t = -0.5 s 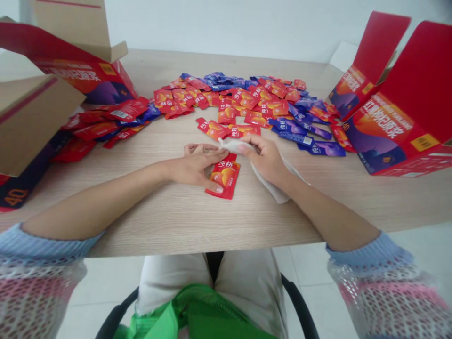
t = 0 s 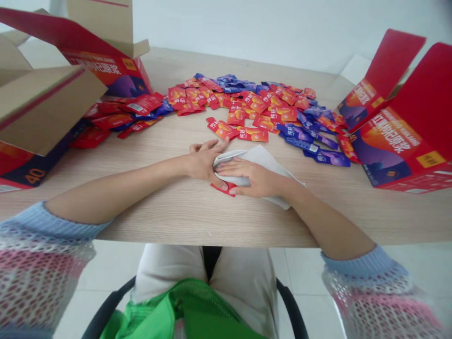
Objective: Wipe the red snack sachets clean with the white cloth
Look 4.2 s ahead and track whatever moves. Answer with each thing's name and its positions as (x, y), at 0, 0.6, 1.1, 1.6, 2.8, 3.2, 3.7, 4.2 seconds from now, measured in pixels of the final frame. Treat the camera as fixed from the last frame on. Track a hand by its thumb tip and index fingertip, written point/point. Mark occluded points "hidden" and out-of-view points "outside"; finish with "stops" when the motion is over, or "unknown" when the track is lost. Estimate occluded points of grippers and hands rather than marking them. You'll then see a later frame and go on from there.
white cloth: (258, 171) (275, 155) (251, 171) (267, 162) hidden (250, 167) (251, 176) hidden
red snack sachet: (224, 185) (224, 169) (221, 169) (219, 164) (217, 165) (221, 173) (223, 158) (224, 167)
left hand: (224, 189)/(231, 141) (221, 180)/(236, 152) (215, 180)/(232, 152) (208, 185)/(231, 147) (213, 183)/(228, 146) (217, 187)/(230, 150) (217, 185)/(230, 148) (221, 185)/(232, 148)
right hand: (231, 193)/(215, 177) (257, 151)/(244, 142) (233, 181)/(217, 171) (247, 159)/(236, 147) unknown

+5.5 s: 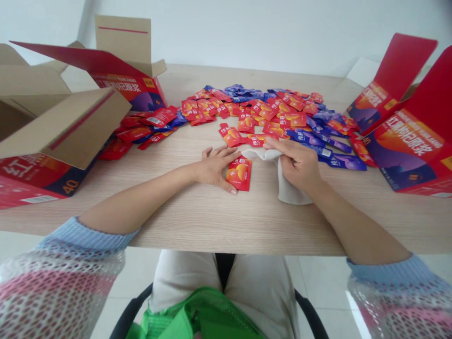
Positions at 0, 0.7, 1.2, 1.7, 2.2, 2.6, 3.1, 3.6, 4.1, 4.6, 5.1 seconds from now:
white cloth: (284, 171) (274, 175) (271, 182) (275, 185) (268, 191) (270, 190) (276, 180) (276, 186) (288, 193) (291, 170) (287, 180)
red snack sachet: (239, 173) (241, 177) (240, 174) (241, 174) (239, 161) (238, 161) (244, 171) (252, 169) (260, 174) stops
left hand: (236, 192)/(243, 154) (238, 193)/(243, 156) (239, 192)/(241, 152) (240, 191)/(242, 153) (238, 191)/(241, 152) (236, 191)/(241, 153) (241, 187)/(242, 153) (245, 186)/(241, 151) (246, 185)/(242, 152) (247, 184)/(241, 155) (264, 199)/(263, 192)
right hand: (283, 156)/(265, 141) (247, 172)/(242, 160) (264, 156)/(255, 152) (252, 160)/(248, 150) (237, 188)/(227, 176) (236, 184)/(229, 176) (246, 171)/(240, 155) (246, 172)/(239, 166) (274, 156)/(269, 153) (291, 142)/(293, 132) (258, 159)/(255, 152)

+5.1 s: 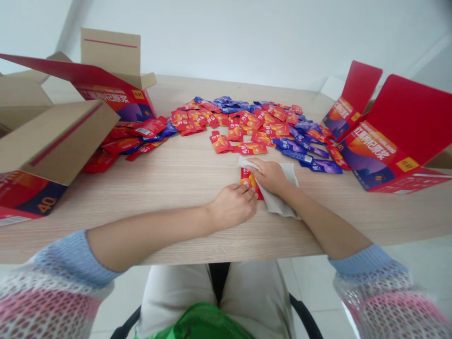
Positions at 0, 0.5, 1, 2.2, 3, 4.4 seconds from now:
white cloth: (275, 186) (269, 189) (272, 180) (277, 178) (263, 180) (274, 187)
red snack sachet: (250, 182) (240, 166) (243, 178) (233, 175) (232, 180) (234, 176)
left hand: (256, 206)/(254, 199) (248, 195)/(244, 192) (250, 197)/(244, 199) (238, 199)/(237, 200) (237, 199)/(239, 193) (243, 206)/(244, 193)
right hand: (248, 168)/(245, 161) (242, 181)/(233, 176) (245, 167)/(243, 158) (252, 165)/(249, 156) (242, 183)/(229, 172) (261, 168)/(274, 178)

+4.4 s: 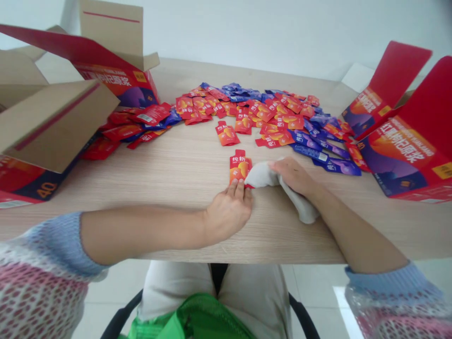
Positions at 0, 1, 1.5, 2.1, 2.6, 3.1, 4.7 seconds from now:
white cloth: (282, 185) (269, 180) (274, 184) (278, 190) (273, 187) (281, 193) (284, 181)
red snack sachet: (239, 169) (241, 171) (241, 171) (242, 179) (239, 167) (240, 176) (240, 178)
left hand: (247, 202)/(249, 189) (239, 204)/(243, 191) (246, 207)/(242, 190) (247, 215)/(244, 196) (262, 230)/(241, 194) (262, 232)/(234, 198) (262, 229)/(235, 203)
right hand: (269, 163)/(284, 174) (243, 178)/(230, 175) (251, 170)/(254, 188) (256, 166)/(249, 161) (244, 194)/(229, 189) (270, 153)/(268, 176) (292, 139)/(289, 165)

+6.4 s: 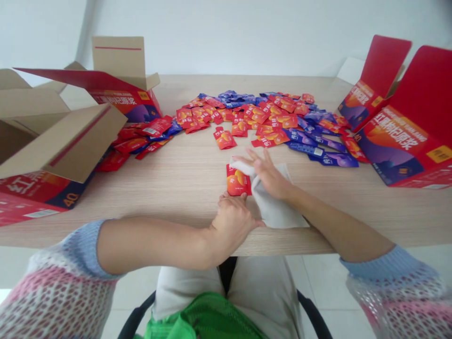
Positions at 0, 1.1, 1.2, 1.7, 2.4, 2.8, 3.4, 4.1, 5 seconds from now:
white cloth: (273, 196) (283, 186) (288, 178) (284, 172) (272, 176) (271, 185) (276, 210) (292, 189) (271, 189)
left hand: (260, 223)/(234, 208) (256, 217)/(235, 210) (249, 200)/(235, 199) (233, 172)/(240, 160) (230, 172)/(227, 175) (235, 171)/(241, 155) (236, 194)/(249, 163) (232, 197)/(250, 167) (231, 196)/(247, 166)
right hand: (254, 163)/(238, 163) (284, 136)/(267, 162) (291, 129)/(272, 152) (283, 132)/(275, 134) (272, 143)/(270, 133) (261, 154)/(264, 134) (245, 189)/(238, 173) (274, 163)/(261, 155) (267, 194)/(242, 196)

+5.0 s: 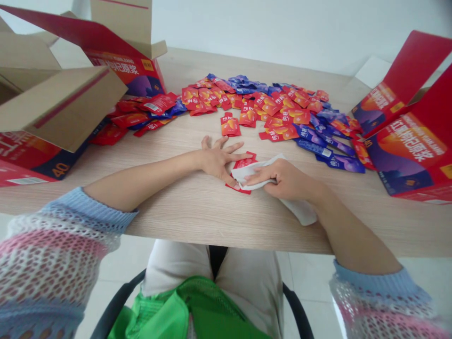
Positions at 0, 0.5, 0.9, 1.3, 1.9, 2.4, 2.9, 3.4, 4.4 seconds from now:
white cloth: (275, 185) (303, 153) (267, 174) (271, 189) (289, 159) (264, 169) (268, 184) (289, 154) (274, 190)
red snack sachet: (242, 171) (245, 170) (246, 174) (245, 167) (244, 169) (245, 172) (245, 162) (246, 170) (249, 182)
right hand: (270, 189)/(244, 188) (319, 136)/(318, 119) (250, 176)/(242, 160) (254, 190)/(245, 186) (294, 134)/(284, 130) (252, 181)/(236, 170) (257, 190)/(243, 184) (295, 136)/(287, 125) (252, 187)/(234, 182)

